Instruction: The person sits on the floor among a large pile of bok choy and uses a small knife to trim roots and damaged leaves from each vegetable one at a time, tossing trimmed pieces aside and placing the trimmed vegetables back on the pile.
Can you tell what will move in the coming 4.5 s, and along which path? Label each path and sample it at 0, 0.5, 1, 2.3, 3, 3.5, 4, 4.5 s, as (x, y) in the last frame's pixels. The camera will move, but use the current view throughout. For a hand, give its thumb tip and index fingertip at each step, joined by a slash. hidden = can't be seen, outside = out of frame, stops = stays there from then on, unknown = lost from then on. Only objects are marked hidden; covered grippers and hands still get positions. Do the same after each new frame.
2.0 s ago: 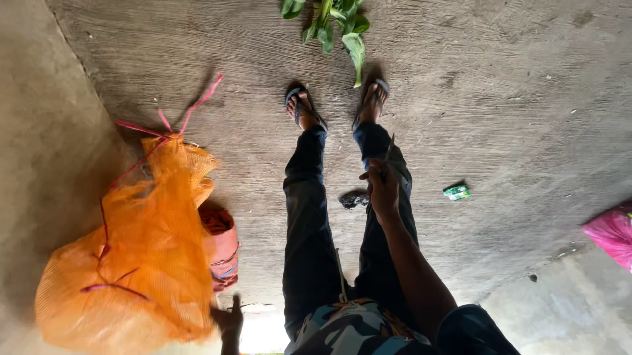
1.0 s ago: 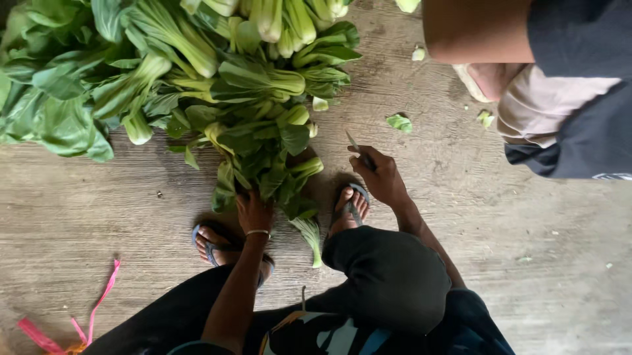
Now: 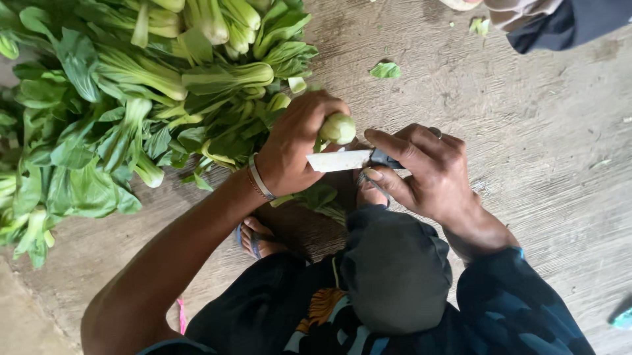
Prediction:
small black-handled knife: (363, 159) (351, 171) (343, 169) outside (366, 71) (425, 57) (376, 100) (315, 165)
bok choy: (336, 129) (339, 148) (329, 150) outside hidden hidden hidden hidden
bok choy: (304, 160) (304, 160) (304, 160) (304, 160) (304, 160) (304, 160) (331, 147) (286, 151)
long bok choy leaf: (339, 219) (339, 219) (339, 219) (339, 219) (317, 184) (363, 130) (296, 115) (296, 115)
white-stemmed bok choy leaf: hidden hidden hidden hidden hidden (358, 114) (323, 94) (323, 94)
left hand: (347, 148)/(344, 114) (357, 168)/(345, 136) (347, 167)/(334, 141) (332, 212)/(343, 192) (339, 180)/(343, 164) (395, 205)/(399, 162) (339, 157)/(326, 130) (305, 157)/(272, 136)
right hand: (365, 173)/(371, 135) (357, 190)/(362, 147) (354, 186)/(353, 147) outside (344, 86)/(343, 62) (393, 64)/(400, 34) (364, 103)/(357, 85) (315, 179)/(319, 141)

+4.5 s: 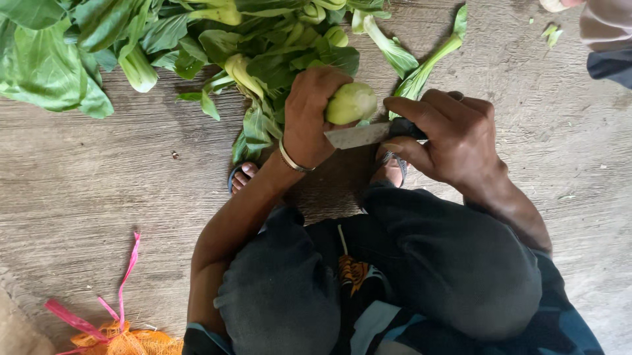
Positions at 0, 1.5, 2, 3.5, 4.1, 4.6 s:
small black-handled knife: (383, 131) hidden (367, 61) (360, 121) (413, 113) (445, 108)
bok choy: (246, 79) (243, 76) (261, 79) (321, 135) (372, 177) (354, 137)
left hand: (364, 117)/(346, 80) (260, 66)/(232, 63) (276, 94)/(247, 54) (341, 154)/(337, 105) (371, 198)/(374, 154) (361, 155)/(360, 116)

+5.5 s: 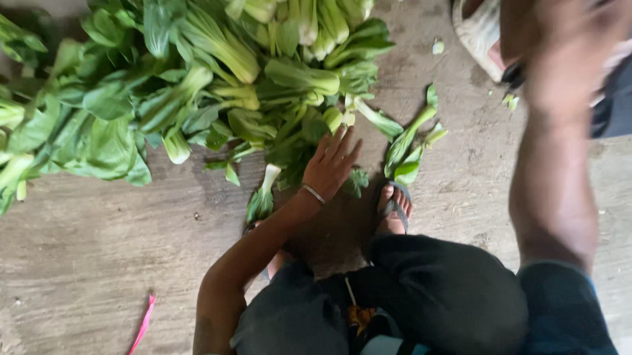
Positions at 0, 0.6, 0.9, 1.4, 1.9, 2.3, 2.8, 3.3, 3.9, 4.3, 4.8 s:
small black-handled knife: (401, 132) (375, 109) (374, 145) (349, 177) (352, 182) (395, 137) (357, 201) outside (380, 120) (353, 153) (344, 175)
bok choy: (329, 122) (344, 139) (331, 151) (321, 164) (326, 178) (331, 188) (347, 213) hidden hidden hidden hidden
bok choy: hidden hidden hidden (281, 156) (281, 156) (281, 156) (281, 156) (281, 156) (318, 141) (306, 140) (266, 132)
left hand: (350, 165)/(357, 137) (338, 160)/(329, 133) (352, 173)/(326, 126) (349, 174)/(325, 147) (350, 189)/(332, 163) (351, 203)/(338, 171) (363, 230)/(352, 168) (339, 170)/(333, 138) (329, 161)/(322, 141) (343, 173)/(331, 144) (333, 170)/(321, 148)

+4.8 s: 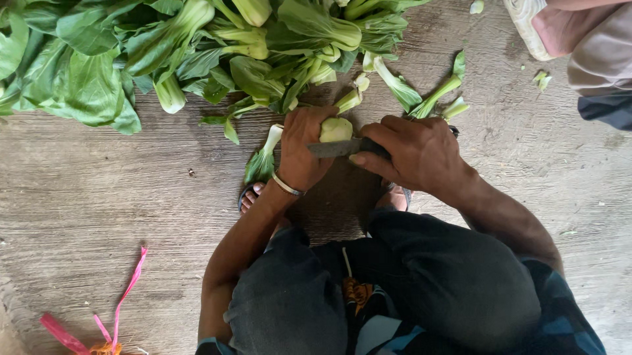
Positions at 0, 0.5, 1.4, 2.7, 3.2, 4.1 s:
small black-handled knife: (355, 146) (358, 150) (367, 135) (363, 92) (369, 76) (370, 109)
bok choy: hidden (336, 137) (348, 151) hidden hidden hidden
left hand: (342, 139)/(333, 113) (344, 145)/(335, 121) (349, 148)/(342, 131) (317, 117)/(305, 80) (301, 100)/(289, 78) (314, 135)/(282, 91)
right hand: (354, 160)/(368, 137) (356, 165)/(371, 139) (368, 148)/(390, 136) (353, 110)/(360, 85) (362, 90)/(370, 73) (343, 126)/(357, 97)

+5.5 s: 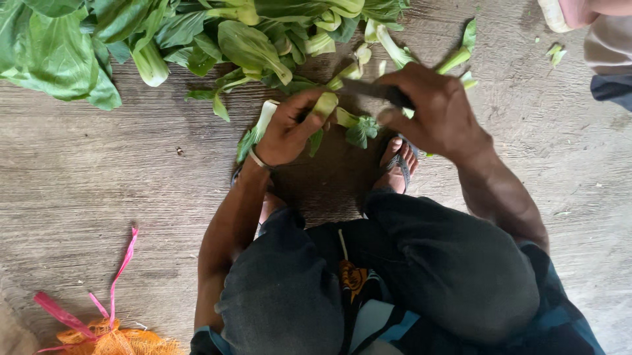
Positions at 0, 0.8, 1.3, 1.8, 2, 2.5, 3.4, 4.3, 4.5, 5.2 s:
small black-handled knife: (383, 93) (381, 93) (357, 145) (547, 14) (346, 109) (352, 120) (348, 149) outside outside (327, 93)
small bok choy: (322, 108) (331, 142) (333, 166) hidden hidden hidden hidden hidden hidden hidden
small bok choy: (355, 124) (355, 124) (355, 124) (355, 124) (347, 123) (313, 111) (324, 144) hidden hidden hidden
bok choy: outside outside outside outside outside outside outside outside outside (281, 86)
left hand: (321, 118)/(331, 96) (329, 151)/(343, 133) (339, 157)/(350, 139) (289, 108)/(267, 90) (302, 107)/(291, 98) (334, 113)/(326, 87) (333, 161)/(338, 136) (336, 144)/(329, 116) (349, 154)/(343, 131) (261, 63)/(290, 46)
right hand: (373, 112)/(386, 87) (375, 105)/(389, 97) (357, 162)/(356, 149) outside (337, 128)/(351, 103) (339, 126)/(332, 112) (354, 154)/(370, 133) outside (333, 22)/outside (344, 118)/(317, 103)

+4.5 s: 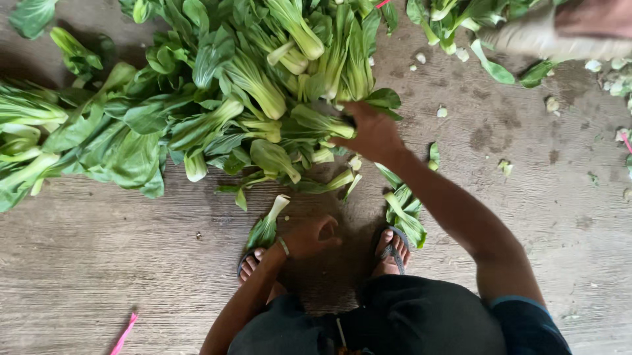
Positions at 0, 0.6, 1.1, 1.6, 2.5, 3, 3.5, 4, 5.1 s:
small black-handled knife: (341, 115) (328, 190) (328, 199) (320, 222) (352, 227) (471, 81) (377, 109) (357, 188) (375, 169)
bok choy: (326, 121) (292, 182) (287, 185) (304, 211) (354, 259) hidden hidden hidden hidden
bok choy: (368, 107) (368, 107) (368, 107) (368, 107) (368, 107) (368, 107) (367, 115) (311, 179) (285, 208)
small bok choy: hidden hidden hidden hidden (363, 129) (363, 129) (361, 134) (326, 167) (340, 175)
left hand: (347, 243)/(342, 223) (278, 167)/(300, 157) (310, 191)/(283, 172) (322, 218)/(307, 197) (328, 273)/(330, 229) (342, 256)/(340, 229) (338, 250)/(335, 227) (312, 186)/(297, 157) (304, 200)/(289, 180)
right hand: (332, 142)/(342, 102) (342, 210)/(320, 197) (333, 208)/(340, 184) (327, 234)/(335, 211) (346, 245)/(345, 227) (468, 25)/(475, 31) (372, 126)/(388, 116) (339, 203)/(344, 189) (342, 185)/(361, 172)

